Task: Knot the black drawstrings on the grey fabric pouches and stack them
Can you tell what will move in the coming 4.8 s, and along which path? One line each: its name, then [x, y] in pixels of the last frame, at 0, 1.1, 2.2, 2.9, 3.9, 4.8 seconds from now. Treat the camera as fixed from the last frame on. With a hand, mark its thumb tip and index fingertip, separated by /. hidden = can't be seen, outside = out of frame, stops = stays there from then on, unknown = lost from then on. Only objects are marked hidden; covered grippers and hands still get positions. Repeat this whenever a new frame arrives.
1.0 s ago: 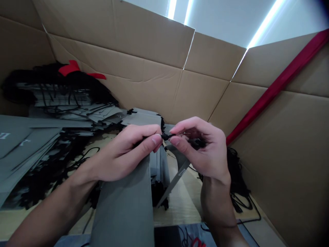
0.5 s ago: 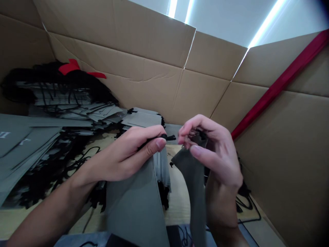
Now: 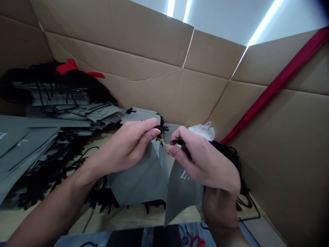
grey drawstring pouch: [140, 175] [144, 173] [148, 185] [146, 196] [134, 185] [132, 171]
grey drawstring pouch: [182, 187] [176, 196] [184, 207] [180, 208] [178, 205] [192, 175]
left hand: [158, 131]/[150, 144] [162, 135]/[153, 147] [165, 136]/[161, 145] [160, 138]/[157, 151] [156, 136]/[147, 149] [148, 125]/[151, 132]
right hand: [173, 144]/[175, 148] [171, 134]/[175, 141] [165, 129]/[174, 145] [177, 128]/[170, 154] [183, 177]/[183, 180] [179, 129]/[189, 145]

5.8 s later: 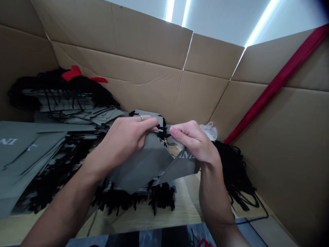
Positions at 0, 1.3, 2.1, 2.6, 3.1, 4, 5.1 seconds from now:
grey drawstring pouch: [141, 165] [130, 184] [128, 187] [127, 193] [139, 181] [142, 175] [141, 174]
grey drawstring pouch: [181, 167] [160, 180] [160, 176] [162, 186] [172, 171] [187, 187] [173, 166]
left hand: [148, 127]/[152, 134] [164, 140]/[157, 158] [167, 144]/[155, 160] [163, 133]/[150, 156] [165, 139]/[165, 144] [163, 136]/[161, 142] [168, 139]/[166, 145]
right hand: [166, 128]/[187, 139] [171, 132]/[171, 151] [154, 152]/[162, 143] [166, 147]/[167, 128] [162, 142]/[167, 136] [178, 149]/[189, 160] [166, 146]/[168, 137]

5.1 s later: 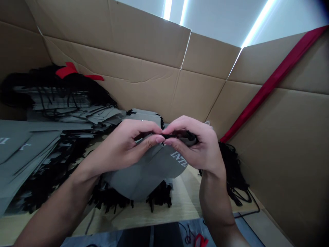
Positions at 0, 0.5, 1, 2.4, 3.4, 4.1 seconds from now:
grey drawstring pouch: [138, 173] [139, 176] [145, 171] [142, 176] [142, 168] [146, 166]
grey drawstring pouch: [170, 165] [172, 165] [177, 172] [173, 174] [174, 176] [170, 172]
left hand: [165, 138]/[163, 144] [165, 136]/[166, 140] [165, 136]/[170, 133] [162, 137]/[166, 139] [167, 132]/[164, 125] [163, 132]/[167, 135]
right hand: [163, 145]/[164, 136] [170, 135]/[170, 135] [172, 137]/[170, 135] [171, 142]/[170, 140] [166, 138]/[169, 137] [172, 135]/[173, 132]

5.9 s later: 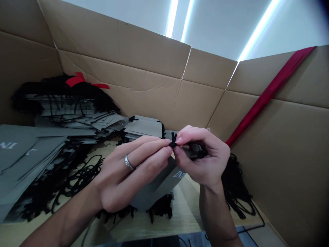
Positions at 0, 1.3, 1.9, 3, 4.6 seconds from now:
grey drawstring pouch: [147, 189] [152, 188] [146, 198] [140, 195] [140, 191]
left hand: [162, 162]/[171, 155] [163, 163]/[172, 156] [159, 148]/[172, 160] [170, 150]/[171, 140] [170, 150]/[173, 145]
right hand: [174, 148]/[177, 145] [174, 154]/[173, 153] [174, 155]/[176, 154] [173, 149]/[174, 149] [164, 154]/[171, 140]

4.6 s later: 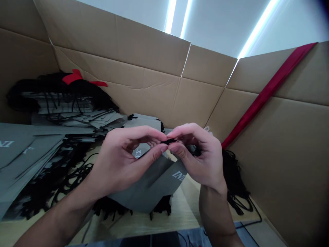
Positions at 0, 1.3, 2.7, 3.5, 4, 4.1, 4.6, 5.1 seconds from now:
grey drawstring pouch: [139, 189] [144, 210] [146, 182] [142, 189] [143, 188] [141, 194] [146, 134] [164, 160]
grey drawstring pouch: [169, 182] [187, 200] [176, 180] [178, 177] [171, 178] [170, 182] [173, 165] [184, 176]
left hand: [169, 147]/[172, 142] [172, 159]/[155, 171] [168, 144]/[163, 160] [167, 152]/[159, 166] [171, 153]/[166, 166] [171, 151]/[165, 164] [127, 100]/[128, 107] [170, 149]/[172, 139]
right hand: [163, 151]/[170, 138] [164, 181]/[170, 161] [163, 151]/[165, 142] [164, 152]/[170, 144] [167, 141]/[167, 146] [165, 140]/[166, 143] [171, 144]/[159, 140] [172, 141]/[173, 149]

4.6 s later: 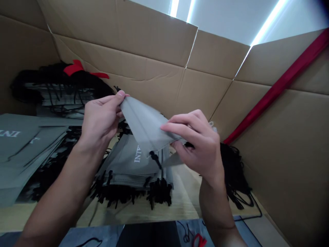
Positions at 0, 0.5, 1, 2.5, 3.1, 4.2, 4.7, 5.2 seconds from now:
grey drawstring pouch: [147, 127] [164, 154] [162, 155] [175, 160] [184, 165] [181, 151] [183, 158] [175, 154]
grey drawstring pouch: [174, 159] [185, 171] [184, 183] [177, 188] [186, 191] [190, 192] [193, 196] [188, 185]
left hand: [128, 91]/[129, 99] [170, 143]/[173, 132] [168, 142]/[170, 150] [167, 151]/[171, 150] [166, 150]/[171, 153] [168, 142]/[175, 141] [166, 146]/[175, 146] [165, 142]/[174, 142]
right hand: [173, 138]/[159, 133] [174, 135]/[174, 144] [166, 154]/[170, 135] [173, 151]/[179, 151] [169, 159]/[179, 150] [184, 140]/[185, 140] [182, 137]/[186, 139] [173, 150]/[175, 139]

